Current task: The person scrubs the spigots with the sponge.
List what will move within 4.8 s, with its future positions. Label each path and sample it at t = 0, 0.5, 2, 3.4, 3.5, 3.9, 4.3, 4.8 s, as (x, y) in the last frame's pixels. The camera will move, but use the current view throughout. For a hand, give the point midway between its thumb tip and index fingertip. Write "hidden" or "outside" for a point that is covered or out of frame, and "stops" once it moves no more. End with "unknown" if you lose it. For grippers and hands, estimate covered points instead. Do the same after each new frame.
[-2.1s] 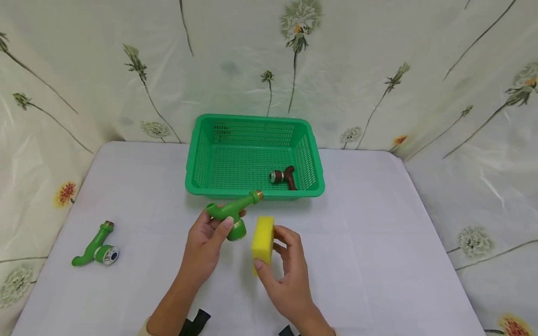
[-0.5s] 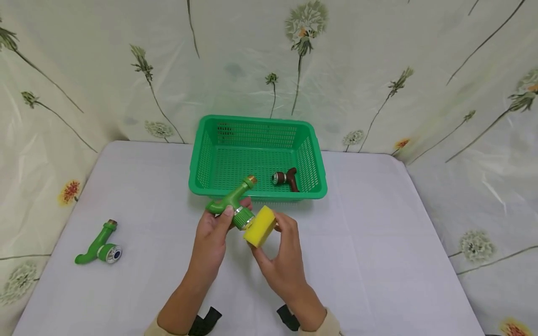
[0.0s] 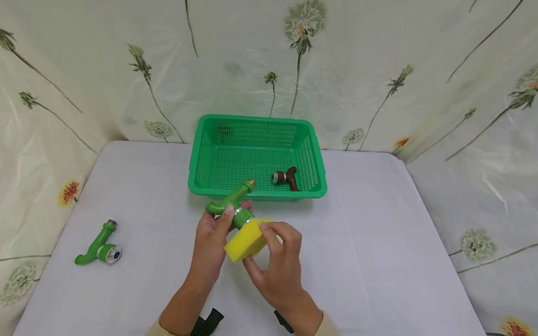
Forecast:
light green spigot with brass thread: (233, 202) (238, 208) (232, 206) (235, 201) (235, 201) (237, 202) (238, 208) (251, 232)
yellow sponge: (246, 241) (261, 237) (264, 237) (261, 239) (260, 240) (254, 241) (284, 226) (276, 217)
left hand: (245, 202) (251, 207) (247, 207) (247, 202) (248, 202) (249, 203) (251, 210) (268, 228)
right hand: (266, 233) (277, 226) (279, 229) (272, 234) (270, 235) (267, 236) (294, 223) (283, 217)

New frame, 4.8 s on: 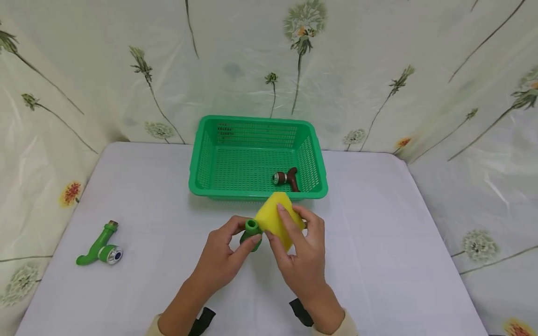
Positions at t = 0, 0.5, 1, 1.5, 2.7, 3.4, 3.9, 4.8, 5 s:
light green spigot with brass thread: (251, 232) (255, 223) (252, 232) (256, 224) (255, 223) (262, 223) (259, 221) (250, 175) (257, 166)
yellow sponge: (277, 217) (291, 215) (285, 223) (292, 222) (277, 242) (277, 247) (274, 247) (287, 244) (292, 246)
left hand: (269, 229) (266, 224) (268, 231) (264, 226) (262, 224) (269, 225) (266, 223) (258, 172) (264, 159)
right hand: (283, 218) (297, 215) (293, 221) (300, 219) (295, 226) (290, 229) (287, 233) (300, 233) (305, 235)

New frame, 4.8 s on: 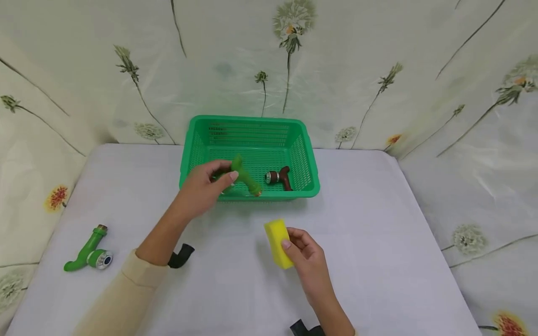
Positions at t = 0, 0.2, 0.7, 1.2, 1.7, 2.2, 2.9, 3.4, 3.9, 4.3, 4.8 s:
light green spigot with brass thread: (241, 175) (248, 165) (252, 174) stops
green spigot with chrome-capped knob: (87, 253) (87, 253) (87, 253) (87, 253) (87, 253) (87, 253) (87, 253) (87, 253) (91, 249) (94, 247) (168, 238)
yellow sponge: (279, 244) (284, 245) (285, 248) (282, 250) (280, 255) (281, 255) (283, 247) (282, 245) (281, 244) (279, 245) (274, 245)
left hand: (249, 172) (255, 159) (262, 169) (255, 172) (252, 167) (256, 171) (261, 167) (162, 199) (113, 255) (118, 256) (185, 237)
right hand: (292, 232) (297, 234) (298, 238) (295, 240) (292, 244) (293, 244) (295, 237) (295, 234) (293, 233) (291, 233) (286, 232)

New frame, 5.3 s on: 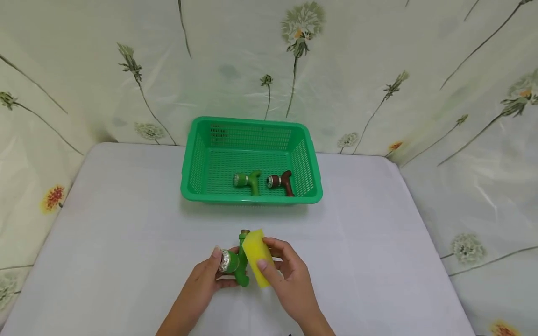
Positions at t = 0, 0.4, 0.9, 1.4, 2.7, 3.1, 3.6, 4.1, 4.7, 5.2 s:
green spigot with chrome-capped knob: (239, 262) (233, 266) (244, 265) (229, 264) (250, 260) (248, 266) (249, 266) (244, 268) stops
yellow sponge: (258, 257) (249, 261) (266, 250) (251, 260) (274, 247) (269, 254) (272, 255) (264, 260) (269, 256) (264, 256)
left hand: (243, 246) (249, 249) (247, 250) (251, 253) (250, 251) (253, 259) (254, 260) (257, 265) (254, 260) (261, 270)
right hand: (271, 245) (259, 252) (274, 247) (261, 260) (284, 246) (279, 253) (282, 250) (275, 253) stops

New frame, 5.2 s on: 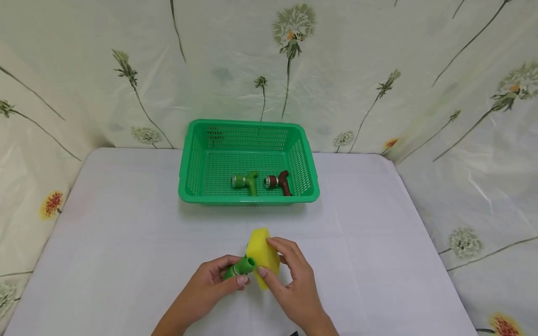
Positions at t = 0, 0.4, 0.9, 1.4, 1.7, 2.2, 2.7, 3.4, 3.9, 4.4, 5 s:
green spigot with chrome-capped knob: (241, 267) (243, 264) (241, 263) (241, 257) (242, 275) (243, 257) (240, 277) (243, 258) (243, 280) (243, 258) (243, 278)
left hand: (259, 268) (256, 267) (256, 260) (253, 257) (257, 259) (256, 258) (256, 262) stops
right hand: (273, 249) (278, 247) (271, 254) (279, 248) (269, 255) (279, 247) (267, 255) (277, 254) (263, 259) (276, 254) (267, 257)

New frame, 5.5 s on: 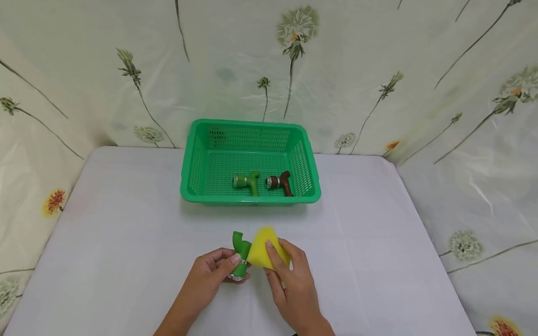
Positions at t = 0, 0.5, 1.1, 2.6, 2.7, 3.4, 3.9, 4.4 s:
green spigot with chrome-capped knob: (241, 253) (241, 248) (240, 251) (230, 239) (230, 238) (225, 234) (224, 236) (223, 231)
yellow sponge: (266, 249) (266, 248) (254, 253) (256, 258) (256, 259) (260, 260) (251, 262) (243, 269)
left hand: (255, 254) (251, 248) (257, 254) (246, 241) (246, 241) (244, 237) (246, 240) (245, 234)
right hand: (275, 252) (276, 250) (266, 255) (268, 260) (270, 259) (270, 258) (262, 264) (252, 272)

